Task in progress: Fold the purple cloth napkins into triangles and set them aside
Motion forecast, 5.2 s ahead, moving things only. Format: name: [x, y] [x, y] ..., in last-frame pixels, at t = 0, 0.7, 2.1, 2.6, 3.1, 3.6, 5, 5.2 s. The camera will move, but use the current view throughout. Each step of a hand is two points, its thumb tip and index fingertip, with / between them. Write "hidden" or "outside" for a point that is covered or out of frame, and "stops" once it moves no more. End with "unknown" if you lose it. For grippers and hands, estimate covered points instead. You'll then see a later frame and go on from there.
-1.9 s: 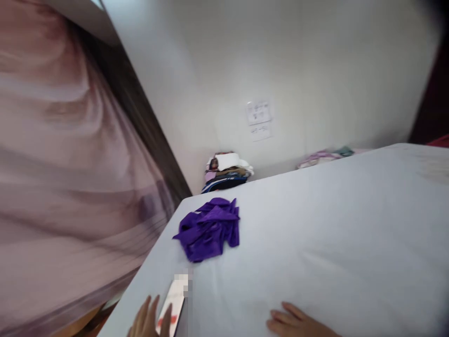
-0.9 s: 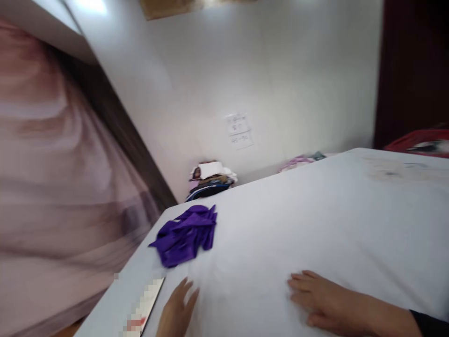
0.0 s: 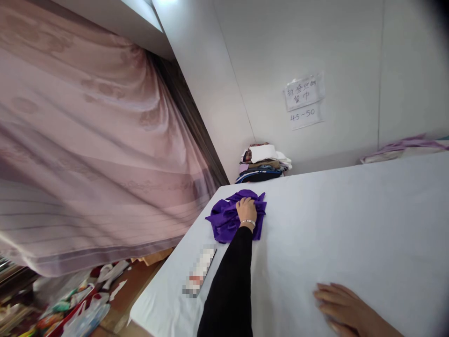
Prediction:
purple cloth napkin: [248, 206] [310, 259] [318, 271] [330, 274] [314, 263] [297, 265] [322, 274] [318, 275]
left hand: [255, 204]/[259, 203] [273, 237]/[284, 236] unknown
right hand: [334, 324]/[316, 306] [342, 268]/[345, 239] [378, 246]/[378, 256] [361, 252]/[359, 238] [358, 263]/[343, 239] [348, 284]/[332, 250] unknown

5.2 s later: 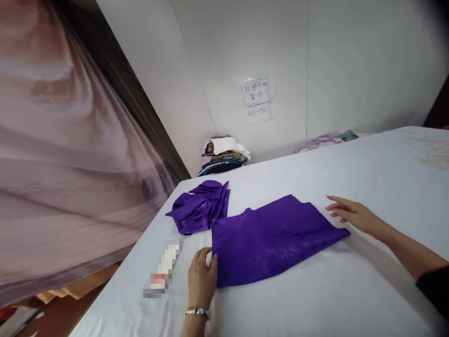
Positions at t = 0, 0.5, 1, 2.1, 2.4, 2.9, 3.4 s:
purple cloth napkin: [270, 239] [272, 239] [277, 225] [284, 223] [277, 229] stops
left hand: [215, 256]/[214, 249] [225, 238]/[221, 231] [231, 231]/[229, 223] [242, 239]/[240, 225] [230, 223]/[232, 223] [242, 222]/[243, 212] [240, 218]/[244, 211]
right hand: [331, 211]/[324, 199] [293, 202]/[287, 197] [313, 189]/[308, 185] [324, 194]/[319, 196] [310, 197]/[299, 192] [303, 198]/[296, 199] [307, 197]/[303, 196]

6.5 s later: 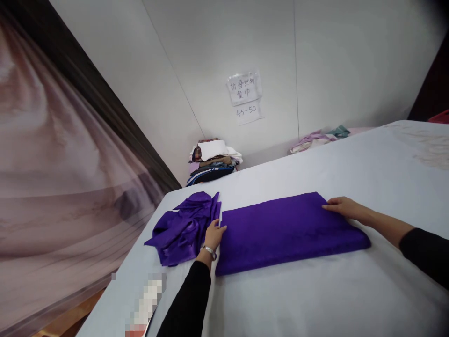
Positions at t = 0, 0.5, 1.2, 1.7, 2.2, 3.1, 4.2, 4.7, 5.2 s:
left hand: [226, 225]/[221, 219] [224, 219]/[221, 212] [224, 219]/[220, 213] [224, 218]/[219, 212] [273, 249]/[265, 231] [264, 230]/[253, 218] [241, 242]/[231, 231] [259, 221]/[250, 212] [237, 215]/[227, 209]
right hand: [322, 206]/[328, 212] [321, 201]/[323, 204] [322, 202]/[327, 206] [324, 201]/[328, 205] [266, 264]/[259, 237] [273, 215]/[276, 201] [309, 238]/[307, 218] [262, 228]/[263, 212] [301, 205]/[304, 193]

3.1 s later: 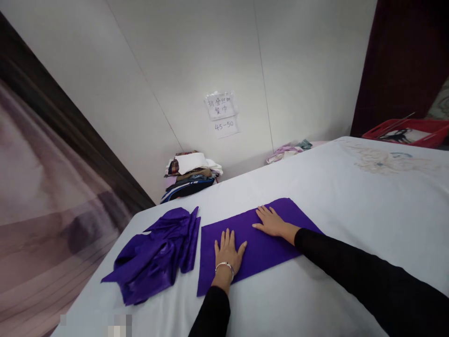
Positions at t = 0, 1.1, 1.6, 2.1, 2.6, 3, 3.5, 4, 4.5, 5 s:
left hand: [245, 242]/[234, 231] [222, 259]/[211, 248] [240, 234]/[231, 225] [218, 230]/[207, 225] [207, 241]/[201, 235] [204, 237]/[204, 238] [207, 236]/[205, 233] [210, 236]/[208, 232] unknown
right hand: [253, 225]/[256, 211] [286, 244]/[283, 224] [243, 240]/[243, 224] [277, 212]/[280, 201] [290, 202]/[291, 201] [291, 201]/[290, 203] [293, 201]/[291, 203] [291, 199]/[288, 198] [295, 203]/[290, 194] [286, 205]/[280, 195]

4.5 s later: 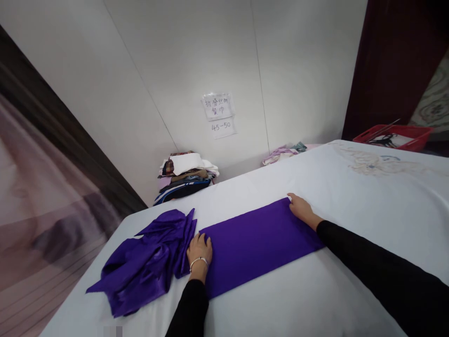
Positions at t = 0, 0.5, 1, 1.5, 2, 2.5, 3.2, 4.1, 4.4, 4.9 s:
purple cloth napkin: [254, 243] [256, 246] [256, 246] [256, 246] [256, 246] [265, 245] [263, 251] [263, 251] [265, 252] [269, 253]
right hand: [294, 204]/[288, 195] [284, 206]/[278, 196] [267, 217]/[267, 206] [277, 247]/[271, 228] [305, 252]/[296, 230] [283, 267]/[261, 259] [282, 299]/[264, 275] [273, 321]/[253, 288] [275, 322]/[256, 294] [263, 333]/[244, 296]

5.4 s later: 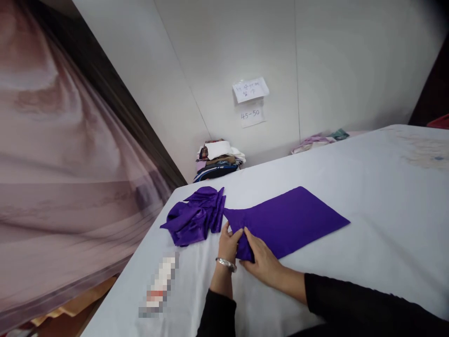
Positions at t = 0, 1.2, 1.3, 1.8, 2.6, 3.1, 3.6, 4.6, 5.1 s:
purple cloth napkin: [284, 222] [298, 213] [300, 212] [300, 213] [298, 213] [291, 210] [291, 210] [291, 210] [297, 215]
left hand: [244, 228]/[233, 219] [299, 244]/[293, 226] [304, 249]/[297, 229] [299, 246]/[295, 231] [281, 243]/[277, 227] [309, 256]/[291, 232] [307, 256]/[290, 231] [308, 256]/[289, 231] [279, 240]/[285, 231]
right hand: [245, 262]/[245, 228] [324, 207]/[327, 196] [331, 208]/[332, 194] [340, 216]/[333, 204] [332, 220]/[324, 212] [271, 237]/[260, 221] [262, 203]/[258, 195] [281, 191]/[279, 186] [304, 194]/[303, 195]

